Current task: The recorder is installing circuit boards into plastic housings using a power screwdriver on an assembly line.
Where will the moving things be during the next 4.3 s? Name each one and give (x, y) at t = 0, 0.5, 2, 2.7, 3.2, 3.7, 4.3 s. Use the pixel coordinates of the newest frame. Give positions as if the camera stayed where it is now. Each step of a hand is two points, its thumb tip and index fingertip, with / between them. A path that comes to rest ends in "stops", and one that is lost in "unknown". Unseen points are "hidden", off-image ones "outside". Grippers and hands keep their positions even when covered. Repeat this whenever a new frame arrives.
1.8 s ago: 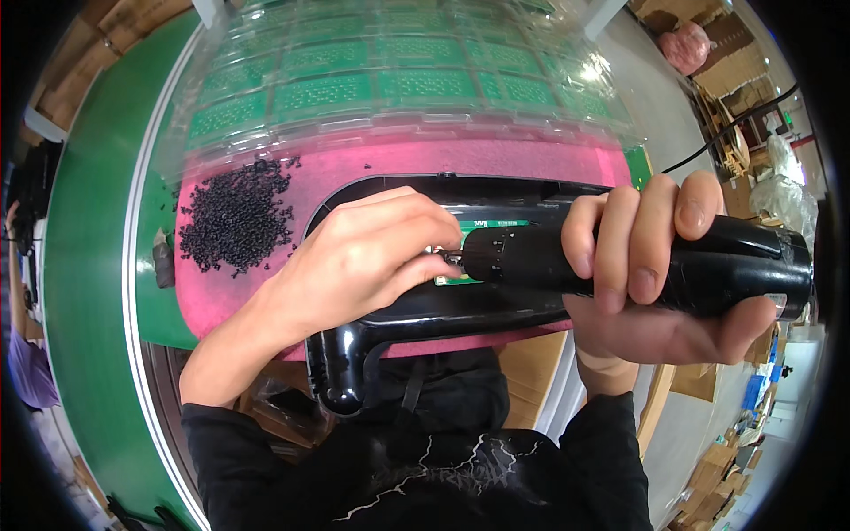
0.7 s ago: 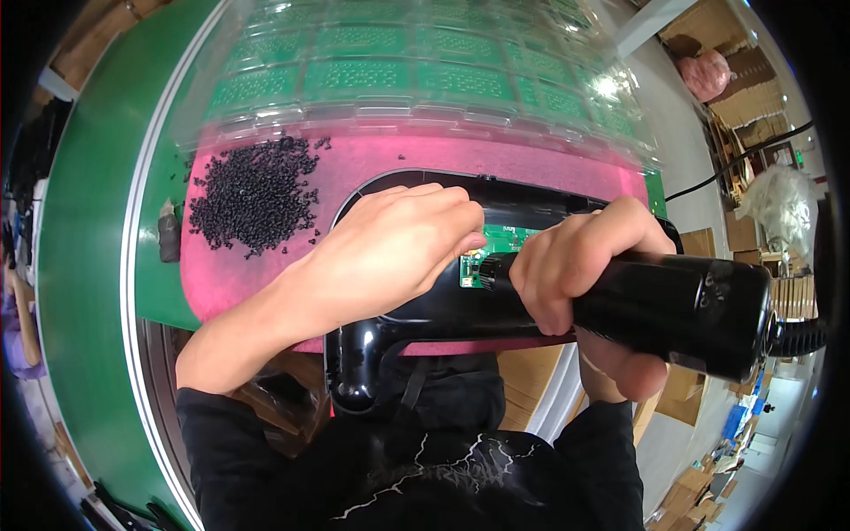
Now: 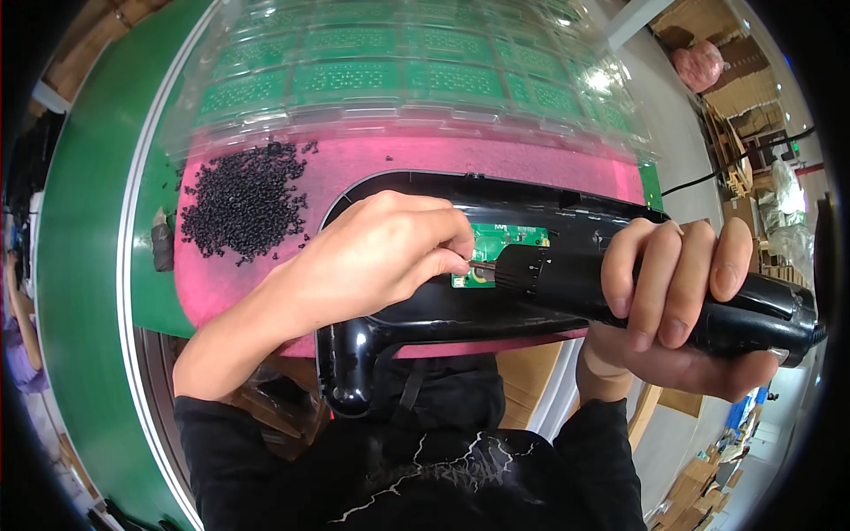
black power screwdriver: (644, 292) (653, 312) (679, 265) (655, 310) (653, 316) (647, 284) (625, 242)
left hand: (460, 272)/(459, 252) (469, 281)/(467, 263) (451, 291)/(470, 260) (473, 297)/(480, 274) (461, 285)/(463, 257) (467, 285)/(478, 217) (413, 168)/(415, 136)
right hand: (767, 391)/(729, 277) (758, 411)/(741, 299) (750, 296)/(667, 231) (775, 371)/(742, 289) (752, 438)/(741, 307) (732, 398)/(651, 249) (660, 352)/(533, 212)

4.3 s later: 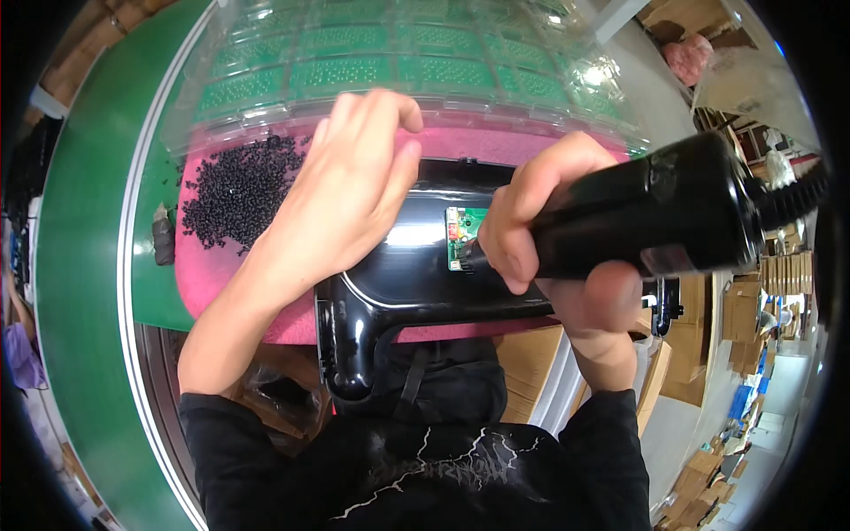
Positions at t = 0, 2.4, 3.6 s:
black power screwdriver: (618, 219) (602, 151) (602, 151)
white foam sheet: hidden (667, 443) outside
left hand: (409, 156)/(411, 125) (101, 215)/(94, 168) (608, 349)/(612, 334)
right hand: (653, 301)/(525, 188) (752, 481)/(746, 479) outside

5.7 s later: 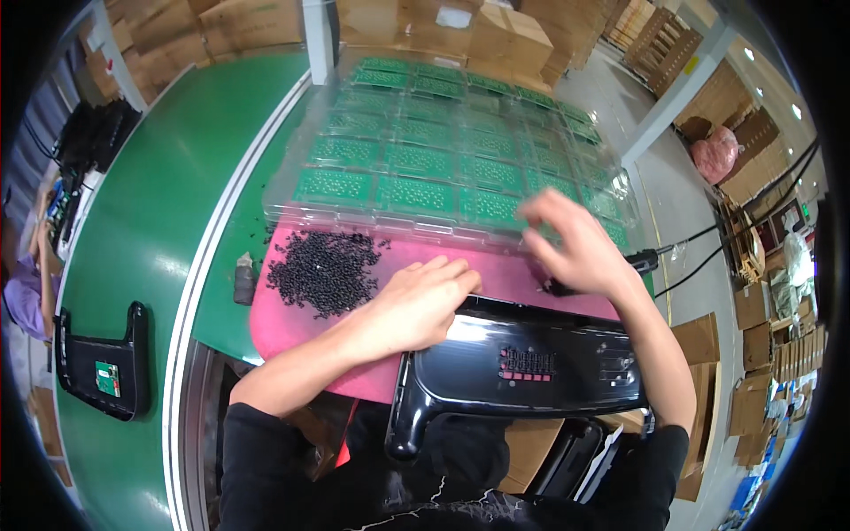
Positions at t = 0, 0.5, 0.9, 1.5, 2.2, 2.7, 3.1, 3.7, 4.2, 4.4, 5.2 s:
black power screwdriver: (622, 267) (622, 267) (622, 267) (622, 267) (622, 267) (622, 267) (622, 267) (599, 261) (637, 301) (612, 357) (593, 385)
black plastic housing: (525, 361) (513, 352) (499, 359) stops
green circuit board: (489, 88) (444, 79) (482, 190) (507, 360) (507, 346) (501, 346) stops
left hand: (450, 307)/(471, 285) (452, 310)/(482, 280) (432, 243)/(464, 184) (454, 374)/(485, 316) (450, 373)/(481, 322) (451, 374)/(482, 321) (457, 379)/(487, 315) (427, 257)/(432, 247) (452, 276)/(468, 266) (477, 352)/(480, 337) (480, 362)/(483, 359)
right hand: (533, 242)/(525, 220) (450, 112)/(453, 91) (514, 194)/(496, 165) (553, 365)/(551, 352) (527, 379)/(538, 326) (527, 378)/(536, 326) (532, 381)/(543, 324) (641, 248)/(652, 231) (700, 293)/(668, 236) (713, 376)/(683, 326) (659, 457)/(646, 392)

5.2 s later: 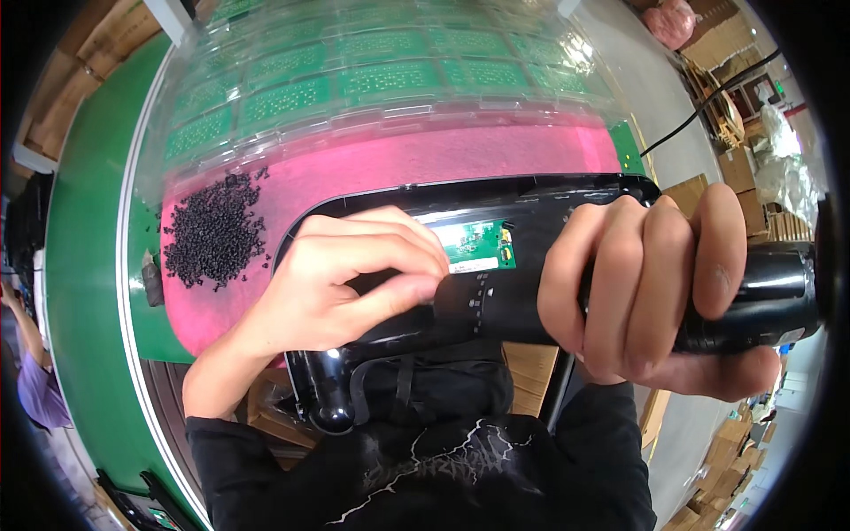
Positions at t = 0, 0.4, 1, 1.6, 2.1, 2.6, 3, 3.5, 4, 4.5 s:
black power screwdriver: (624, 300) (643, 208) (623, 186) (593, 289) (560, 259) (540, 197) (530, 157) (537, 128) (513, 106) (562, 222)
left hand: (425, 287)/(429, 282) (420, 274)/(417, 257) (423, 294)/(419, 273) (423, 297)/(425, 277) (418, 276)/(417, 265) (398, 243)/(389, 232) (394, 246)/(382, 235) (400, 250)/(387, 242) (401, 246)/(392, 234) (416, 264)/(405, 246)
right hand: (750, 408)/(725, 293) (708, 228)/(613, 165) (663, 191)/(589, 154) (762, 367)/(738, 265) (750, 370)/(701, 233) (605, 214)/(508, 150) (511, 200)/(445, 152) (455, 203)/(415, 152) (440, 171)/(408, 145) (752, 246)/(638, 141)

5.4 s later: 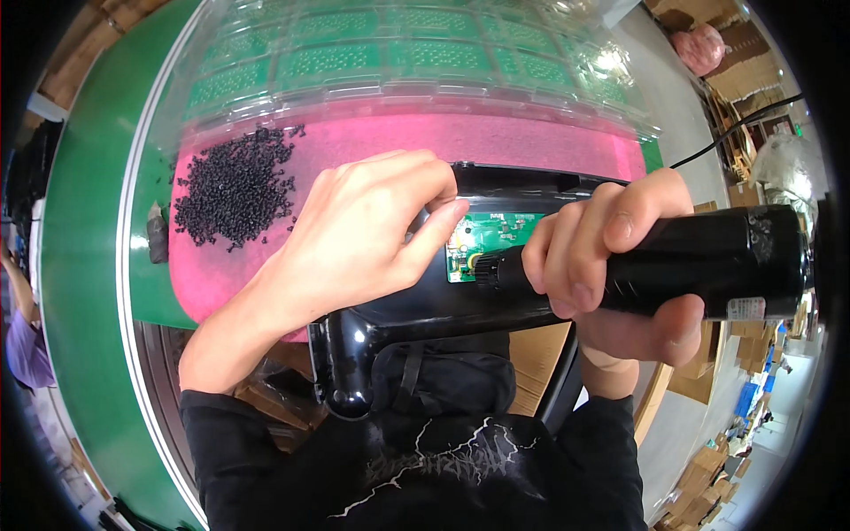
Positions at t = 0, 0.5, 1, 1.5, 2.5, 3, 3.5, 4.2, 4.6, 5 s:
black power screwdriver: (651, 263) (635, 266) (674, 292) (668, 318) (696, 263) (667, 184) (610, 128) stops
black plastic housing: (485, 279) (485, 279) (485, 279) (485, 279) (485, 279) (508, 264) (541, 224) (149, 154) (32, 164) (51, 286)
black plastic housing: hidden hidden hidden hidden hidden hidden (643, 375) (552, 374) (707, 357) (543, 263)
green circuit board: (491, 243) (491, 243) (491, 243) (491, 243) (491, 243) (494, 254) (413, 268) hidden hidden (54, 295)
left hand: (449, 210)/(433, 203) (447, 225)/(437, 210) (462, 268)/(465, 246) (465, 277)/(466, 263) (401, 192)/(375, 158) (408, 202)/(412, 167) (258, 246)/(278, 205) (36, 282)/(34, 255) (73, 179)/(74, 150) (443, 215)/(452, 158)
right hand: (708, 324)/(620, 214) (589, 377)/(547, 242) (768, 398)/(731, 267) (756, 412)/(734, 306) (732, 277)/(670, 221) (696, 152)/(654, 137) (765, 312)/(775, 316) (549, 370)/(553, 377) (657, 356)/(662, 363) (503, 360)/(529, 334)

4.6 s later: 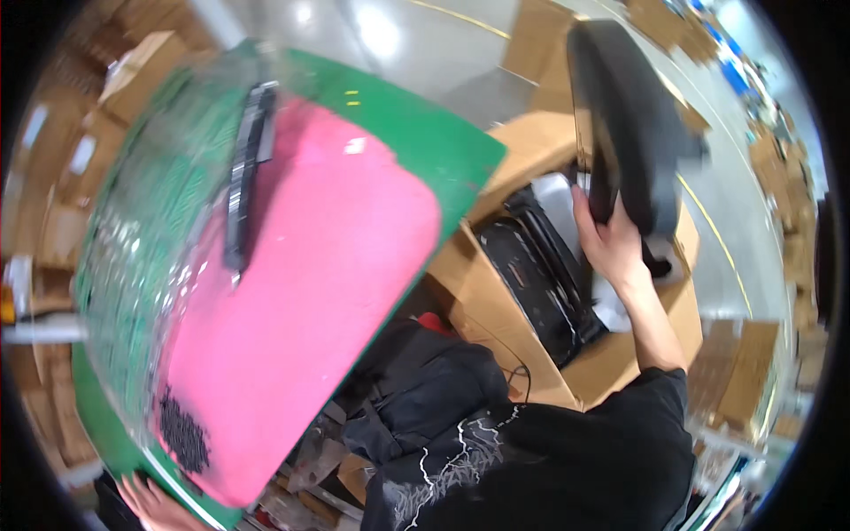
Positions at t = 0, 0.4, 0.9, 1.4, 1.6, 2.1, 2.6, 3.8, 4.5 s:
black plastic housing: (117, 507) outside stops
black plastic housing: (631, 133) (315, 316) (263, 361) (248, 379) stops
green circuit board: hidden hidden (191, 70) (169, 88) (115, 142) (156, 372) (182, 373) (247, 372) (239, 379)
left hand: (138, 494)/(125, 482) (233, 369)/(205, 338) (221, 374)/(216, 357) (222, 369)/(215, 341) (213, 374)/(199, 351) (188, 400)/(126, 386) (203, 403)/(146, 371) (263, 413)/(222, 379) (164, 394)/(154, 391)
right hand: (568, 204)/(580, 204) (344, 415)/(338, 386) (210, 78)/(204, 73) (195, 78)/(186, 74) (132, 128)/(118, 130) (163, 331)/(128, 326) (264, 392)/(173, 297) (296, 352)/(246, 321) (269, 142)/(240, 104)

